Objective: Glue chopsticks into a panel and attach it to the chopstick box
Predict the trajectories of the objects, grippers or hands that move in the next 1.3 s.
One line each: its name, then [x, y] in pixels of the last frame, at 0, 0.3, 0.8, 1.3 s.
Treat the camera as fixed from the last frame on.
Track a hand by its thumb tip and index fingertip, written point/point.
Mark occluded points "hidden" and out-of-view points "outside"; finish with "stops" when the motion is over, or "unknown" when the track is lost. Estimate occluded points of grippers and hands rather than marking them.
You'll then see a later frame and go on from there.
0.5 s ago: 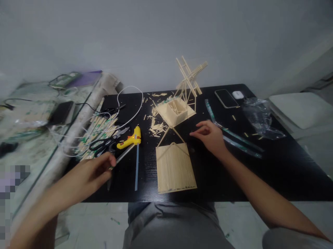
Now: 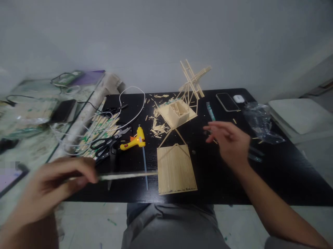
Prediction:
wrapped pair of chopsticks: [119, 177] [164, 195] [169, 179] [165, 181]
left hand: [90, 170]/[92, 180] [149, 189]/[149, 192] [147, 179]/[148, 182] [160, 179]/[160, 179]
right hand: [209, 129]/[206, 126] [168, 206]/[164, 194] [179, 176]/[184, 173] [166, 184]/[164, 184]

